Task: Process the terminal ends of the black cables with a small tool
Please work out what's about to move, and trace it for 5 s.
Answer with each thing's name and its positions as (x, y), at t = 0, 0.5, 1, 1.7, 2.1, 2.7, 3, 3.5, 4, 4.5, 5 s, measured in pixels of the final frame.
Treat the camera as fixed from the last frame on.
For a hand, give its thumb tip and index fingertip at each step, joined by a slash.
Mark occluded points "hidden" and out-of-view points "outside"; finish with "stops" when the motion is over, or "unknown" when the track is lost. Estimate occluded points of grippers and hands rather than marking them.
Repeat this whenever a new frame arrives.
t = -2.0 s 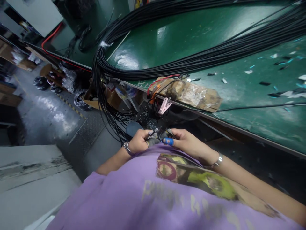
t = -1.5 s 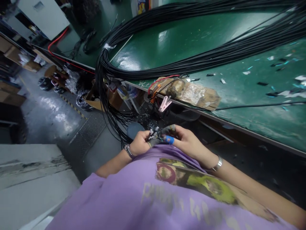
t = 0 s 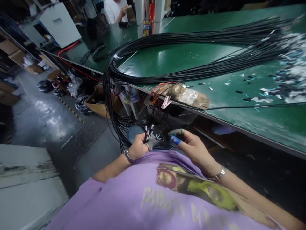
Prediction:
bunch of black cables with white-tipped ends: (147, 136) (154, 128) (155, 126) (156, 125) (157, 128) (152, 122) (153, 122) (155, 124) (155, 123) (155, 124) (147, 123)
small black snips: (179, 136) (172, 129) (172, 130) (174, 132) (172, 129) (175, 125) (167, 129) (172, 133) (176, 124) (173, 127) (178, 125)
left hand: (161, 142)/(152, 144) (169, 135)/(157, 139) (168, 135)/(157, 137) (166, 131)/(157, 134) (159, 133)/(158, 135) (165, 128)/(155, 134) (161, 132)/(155, 135) (165, 133)/(157, 135) (166, 131)/(157, 135) (168, 130)/(158, 133) (160, 127)/(152, 133)
right hand: (169, 137)/(171, 138) (163, 130)/(164, 130) (168, 131)/(165, 129) (174, 133)/(169, 131) (173, 133)/(168, 130) (166, 129)/(167, 127) (172, 130)/(168, 132) (175, 135)/(170, 134) (164, 128)/(170, 127) (164, 130)/(166, 129) (170, 126)/(172, 130)

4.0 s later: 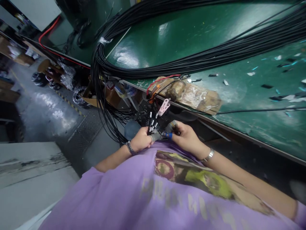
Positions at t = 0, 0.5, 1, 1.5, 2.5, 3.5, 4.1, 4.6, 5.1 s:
bunch of black cables with white-tipped ends: (151, 127) (152, 128) (143, 127) (150, 130) (153, 131) (151, 130) (149, 128) (150, 128) (152, 129)
small black snips: (175, 130) (172, 132) (178, 131) (170, 135) (171, 137) (173, 129) stops
left hand: (163, 136)/(154, 140) (165, 137)/(155, 139) (157, 133)/(148, 138) (164, 138)/(154, 139) (162, 139)/(155, 140) (166, 138)/(155, 140) (163, 134)/(154, 138) (165, 134)/(155, 140) (164, 137)/(156, 140)
right hand: (161, 135)/(168, 133) (161, 136)/(164, 135) (168, 133)/(171, 136) (164, 140)/(165, 141) (166, 137)/(163, 137) (161, 132)/(164, 133) (164, 131)/(164, 127) (164, 131)/(164, 129) (161, 133)/(163, 129)

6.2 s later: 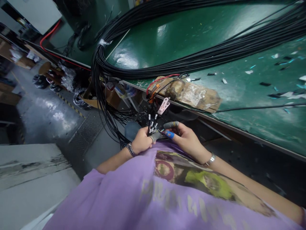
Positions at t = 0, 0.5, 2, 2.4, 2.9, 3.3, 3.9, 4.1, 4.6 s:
bunch of black cables with white-tipped ends: (151, 128) (154, 129) (152, 130) (152, 129) (154, 129) (155, 132) (147, 128) (144, 126) (145, 125)
small black snips: (175, 130) (174, 131) (175, 134) (178, 131) (174, 137) (176, 135) (173, 132) (173, 133) (174, 128)
left hand: (164, 134)/(156, 138) (166, 139)/(157, 140) (165, 137)/(156, 138) (166, 138)/(157, 139) (165, 140)/(158, 141) (159, 139)/(161, 134) (160, 138)/(155, 131) (159, 137)/(153, 130) (159, 141)/(155, 134)
right hand: (165, 131)/(166, 128) (167, 134)/(166, 132) (170, 135)/(165, 132) (171, 133)/(167, 125) (174, 138)/(163, 134) (171, 137)/(166, 134) (161, 139)/(165, 138) (162, 139)/(165, 138) (161, 132)/(164, 130)

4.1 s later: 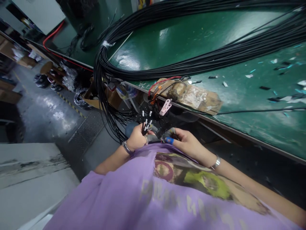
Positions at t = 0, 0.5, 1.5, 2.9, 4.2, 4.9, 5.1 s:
bunch of black cables with white-tipped ends: (145, 127) (146, 126) (142, 119) (143, 110) (140, 106) (141, 108) (140, 115)
small black snips: (174, 134) (175, 129) (176, 126) (174, 122) (170, 114) (171, 116) (172, 122)
left hand: (160, 138)/(154, 131) (160, 142)/(156, 135) (155, 132)/(151, 128) (158, 121)/(153, 118) (156, 115)/(151, 112) (157, 118)/(152, 115) (156, 128)/(150, 123)
right hand: (163, 140)/(166, 139) (162, 133)/(165, 131) (170, 114)/(169, 128) (175, 105)/(162, 119) (172, 97)/(162, 111) (177, 101)/(162, 115) (172, 108)/(161, 122)

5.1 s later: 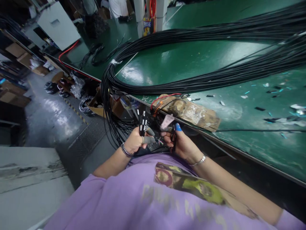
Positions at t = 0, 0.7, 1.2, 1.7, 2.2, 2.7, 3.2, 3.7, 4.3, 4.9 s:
bunch of black cables with white-tipped ends: (143, 127) (153, 138) (149, 141) (147, 140) (147, 140) (132, 132) (138, 135) (145, 137) (154, 145) (153, 142)
small black snips: (174, 135) (166, 141) (172, 141) (170, 139) (168, 142) (163, 144) (163, 140) (173, 141) (172, 142) (176, 144)
left hand: (157, 140)/(152, 135) (164, 154)/(158, 138) (161, 149)/(154, 155) (160, 144)/(154, 149) (162, 145)/(153, 144) (141, 135)/(141, 140) (148, 138)/(149, 145) (159, 143)/(154, 150) (163, 151)/(156, 154) (167, 151)/(158, 155)
right hand: (174, 123)/(163, 135) (156, 146)/(159, 145) (160, 144)/(163, 144) (158, 143)/(161, 143) (159, 144)/(162, 146) (159, 146)/(156, 147) (152, 142)/(155, 143) (161, 143)/(165, 146) (158, 146)/(163, 147) (164, 148)/(166, 150)

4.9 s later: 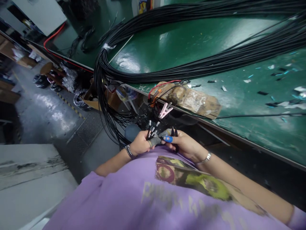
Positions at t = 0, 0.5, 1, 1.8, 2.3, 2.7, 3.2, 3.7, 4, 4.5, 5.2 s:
bunch of black cables with white-tipped ends: (151, 133) (151, 137) (154, 135) (151, 133) (149, 133) (151, 138) (154, 138) (155, 137) (155, 138) (153, 135) (149, 134)
small black snips: (175, 134) (172, 134) (174, 135) (172, 138) (172, 141) (167, 139) (172, 139) (176, 135) (173, 139) (178, 133) (172, 133)
left hand: (165, 140)/(156, 145) (167, 148)/(154, 148) (163, 144)/(155, 144) (165, 142)/(152, 145) (159, 144)/(152, 147) (163, 153)/(151, 149) (165, 150)/(154, 148) (162, 149)/(154, 149) (163, 150)/(156, 150) (165, 147)/(155, 148) (161, 148)/(150, 149)
right hand: (162, 138)/(164, 140) (164, 140)/(166, 142) (164, 139)/(161, 133) (164, 143)/(159, 136) (160, 148)/(162, 149) (160, 145)/(163, 146) (162, 146)/(162, 144) (166, 141)/(169, 139) (163, 144)/(164, 141) (166, 140)/(166, 135) (159, 141)/(161, 135)

